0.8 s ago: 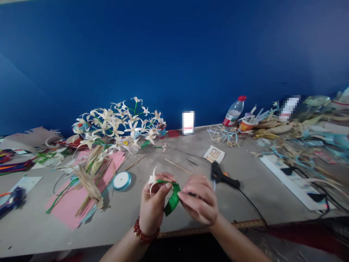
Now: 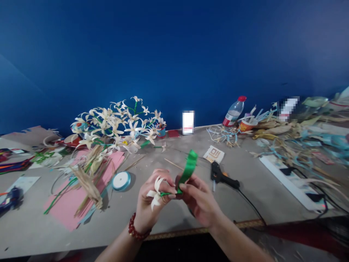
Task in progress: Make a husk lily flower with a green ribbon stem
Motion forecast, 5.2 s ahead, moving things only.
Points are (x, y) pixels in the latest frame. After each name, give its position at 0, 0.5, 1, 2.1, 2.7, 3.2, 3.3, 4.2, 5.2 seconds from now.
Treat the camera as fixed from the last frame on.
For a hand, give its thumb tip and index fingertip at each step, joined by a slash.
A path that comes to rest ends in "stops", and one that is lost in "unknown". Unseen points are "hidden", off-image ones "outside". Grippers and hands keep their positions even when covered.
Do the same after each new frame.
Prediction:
small white husk lily with green stem: (160, 194) (160, 194) (156, 183) (154, 181) (155, 181) (157, 190) (156, 189) (156, 188) (161, 210)
strip of green ribbon: (189, 168) (172, 171) (173, 190) (171, 187) (172, 188) (174, 200) (173, 201) (172, 202) (172, 231)
left hand: (175, 194)/(177, 195) (172, 193)/(175, 197) (168, 184)/(168, 186) (166, 183)/(163, 181) (168, 183)/(165, 182) (171, 187)/(170, 189) (171, 186)/(169, 188) (171, 187)/(166, 189) (175, 214)/(173, 212)
right hand: (179, 185)/(185, 186) (174, 196)/(176, 200) (175, 188)/(177, 201) (172, 188)/(172, 190) (172, 191)/(173, 194) (179, 188)/(179, 194) (178, 188)/(178, 193) (176, 191)/(177, 195) (182, 215)/(184, 221)

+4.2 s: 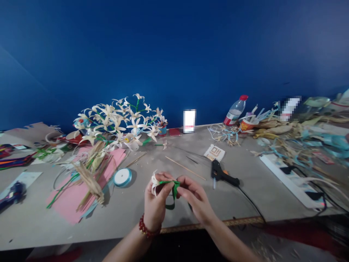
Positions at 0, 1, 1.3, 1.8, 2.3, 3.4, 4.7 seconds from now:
small white husk lily with green stem: (158, 183) (162, 204) (165, 193) (166, 187) (163, 186) (163, 186) (160, 185)
strip of green ribbon: (173, 196) (173, 224) (173, 218) (172, 212) (171, 209) (171, 208) (162, 211)
black-handled scissors: (197, 187) (197, 187) (197, 187) (197, 187) (197, 187) (197, 187) (191, 193)
left hand: (172, 183)/(168, 184) (176, 208)/(174, 206) (177, 204)/(175, 196) (177, 195)/(177, 194) (174, 192)/(174, 191) (174, 191)/(171, 191) (168, 194)/(164, 193)
right hand: (178, 186)/(178, 190) (183, 209)/(185, 215) (183, 202)/(185, 207) (182, 196)/(184, 200) (177, 200)/(179, 200) (179, 193)/(181, 205) (196, 198)/(197, 197)

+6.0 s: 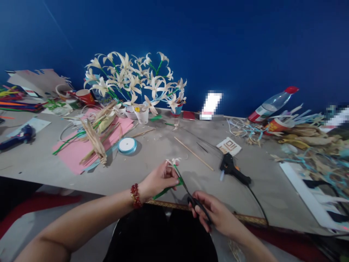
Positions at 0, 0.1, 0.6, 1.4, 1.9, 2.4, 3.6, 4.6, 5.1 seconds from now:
small white husk lily with green stem: (174, 166) (175, 166) (174, 166) (176, 166) (176, 164) (163, 159) (163, 133) stops
strip of green ribbon: (161, 193) (161, 193) (160, 193) (161, 194) (160, 189) (158, 173) (158, 168) (153, 153) (187, 135)
black-handled scissors: (191, 199) (191, 199) (192, 199) (193, 198) (194, 192) (197, 176) (194, 180) stops
left hand: (182, 182)/(179, 166) (182, 182)/(179, 167) (181, 180)/(178, 167) (184, 183)/(182, 167) (181, 179)/(177, 167) (157, 174)/(165, 166) (154, 169)/(160, 171) (156, 154)/(155, 146) (181, 173)/(178, 167)
right hand: (191, 203)/(195, 208) (191, 203)/(195, 209) (192, 202)/(198, 211) (191, 203)/(201, 210) (190, 197)/(202, 202) (202, 184)/(206, 179) (176, 129)/(174, 127) (209, 153)/(205, 149) (204, 137)/(199, 139)

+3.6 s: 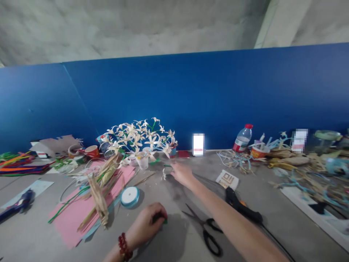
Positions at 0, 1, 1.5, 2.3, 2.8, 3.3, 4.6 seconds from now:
strip of green ribbon: (164, 221) (156, 201) (186, 174) (186, 164) stops
left hand: (160, 221)/(166, 221) (160, 200)/(158, 192) (187, 218)/(183, 212) outside/(208, 232) (197, 240)/(207, 223) (191, 228)/(193, 223) unknown
right hand: (174, 171)/(173, 169) (207, 191)/(203, 187) (199, 175)/(195, 177) (206, 237)/(195, 216) (192, 232)/(187, 207) (208, 174)/(203, 180) (181, 185)/(179, 188)

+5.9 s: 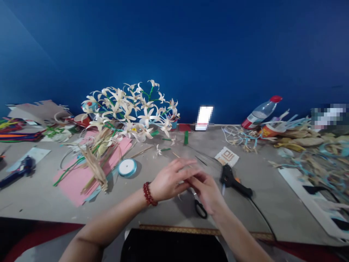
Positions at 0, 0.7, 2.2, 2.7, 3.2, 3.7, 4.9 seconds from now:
right hand: (187, 174)/(186, 174) (184, 157)/(186, 138) (210, 183)/(206, 181) (207, 181)/(197, 173) (199, 185)/(188, 178) (197, 173)/(182, 171) (213, 176)/(184, 178)

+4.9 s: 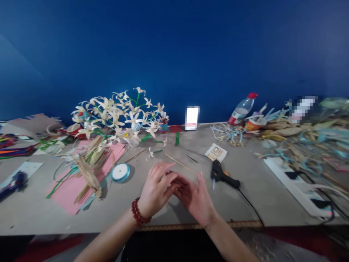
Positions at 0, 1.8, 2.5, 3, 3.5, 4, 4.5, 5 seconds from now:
left hand: (175, 183)/(179, 176) (180, 202)/(184, 200) (180, 182)/(184, 172) (181, 184)/(189, 179) (170, 172)/(173, 173) (148, 184)/(151, 187) (76, 246)/(78, 245) (117, 158)/(117, 159)
right hand: (198, 170)/(172, 174) (169, 168)/(165, 170) (188, 174)/(186, 173) (182, 182)/(181, 180) (195, 167)/(177, 172) (185, 176)/(178, 173) (178, 179)/(175, 176) (188, 186)/(185, 185)

